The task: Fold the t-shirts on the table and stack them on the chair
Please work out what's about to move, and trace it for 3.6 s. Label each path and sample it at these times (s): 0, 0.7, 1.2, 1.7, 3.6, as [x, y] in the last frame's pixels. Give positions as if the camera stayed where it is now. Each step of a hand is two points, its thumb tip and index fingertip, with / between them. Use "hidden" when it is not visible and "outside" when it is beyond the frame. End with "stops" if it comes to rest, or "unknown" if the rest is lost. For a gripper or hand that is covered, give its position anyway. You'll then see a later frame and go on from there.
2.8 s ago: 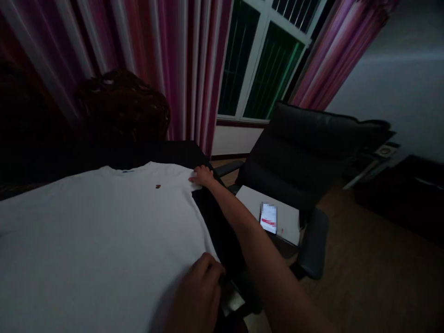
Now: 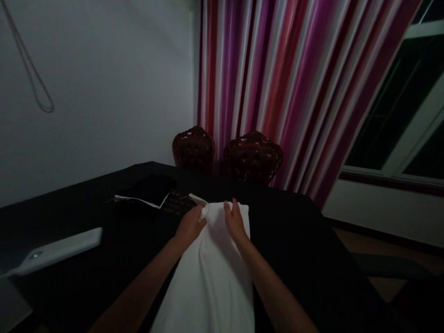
plain white t-shirt with small logo: [212, 273] [207, 294] [199, 327] outside [215, 329]
left hand: [203, 221]/[205, 214] [192, 251]/[196, 238] [170, 292]/[164, 295] outside [194, 259]/[189, 252]
right hand: [226, 204]/[233, 201] [219, 229]/[224, 216] [237, 240]/[241, 226] outside [279, 261]/[278, 264]

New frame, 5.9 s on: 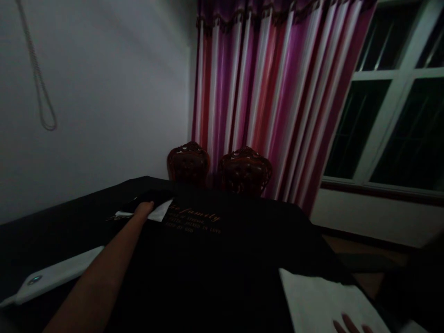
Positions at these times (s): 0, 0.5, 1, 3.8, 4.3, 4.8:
black t-shirt with small heart logo: hidden hidden [205, 295] [214, 295] [202, 283] [156, 288]

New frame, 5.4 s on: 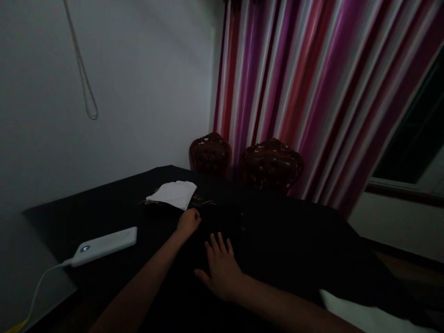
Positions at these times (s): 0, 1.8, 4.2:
black t-shirt with small heart logo: [205, 268] [229, 320] outside
white t-shirt with Track print: [173, 194] [173, 194] [230, 284]
left hand: [214, 219]/[209, 213] [224, 267]/[218, 263] outside

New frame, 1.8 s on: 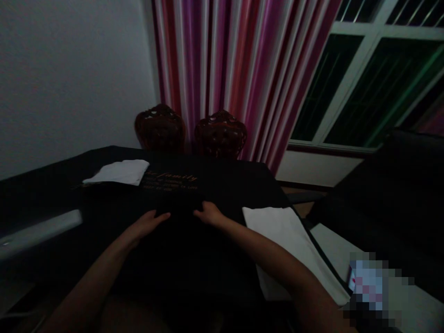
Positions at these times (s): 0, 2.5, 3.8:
black t-shirt with small heart logo: [180, 240] [280, 236] [283, 245]
white t-shirt with Track print: [121, 173] [192, 231] [180, 229]
left hand: [174, 213]/[171, 214] [150, 262]/[162, 254] [187, 234]/[184, 239]

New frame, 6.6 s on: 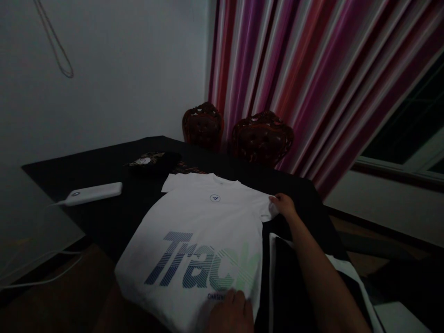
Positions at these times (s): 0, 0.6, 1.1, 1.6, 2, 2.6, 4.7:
white t-shirt with Track print: [201, 245] [199, 234] [193, 235] [194, 228] [193, 232] [194, 239] [169, 262]
left hand: [238, 323]/[246, 310] [196, 281]/[193, 262] unknown
right hand: [271, 199]/[272, 201] [248, 167]/[247, 169] [181, 173]/[184, 171] [216, 184]/[223, 183] [227, 181]/[229, 179] [222, 179]/[230, 178] outside

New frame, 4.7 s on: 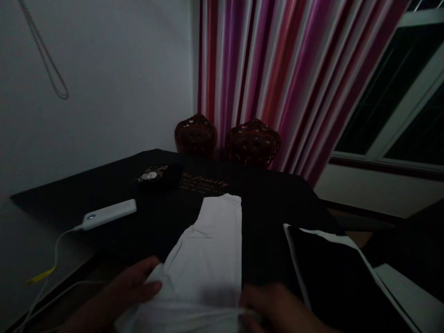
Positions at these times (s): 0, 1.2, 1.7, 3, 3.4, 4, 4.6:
white t-shirt with Track print: [205, 264] [286, 182] [382, 286] [336, 255] stops
black t-shirt with gold and white graphic: [157, 176] [157, 176] hidden [156, 176] [156, 175] [202, 250] [209, 255]
left hand: [165, 277]/[164, 278] [277, 164]/[271, 166] [340, 302]/[309, 271] [166, 190]/[163, 182] [172, 166]/[169, 166] [204, 270]/[204, 266] [202, 226]/[200, 241]
right hand: [241, 316]/[243, 317] [314, 175]/[322, 172] outside unknown

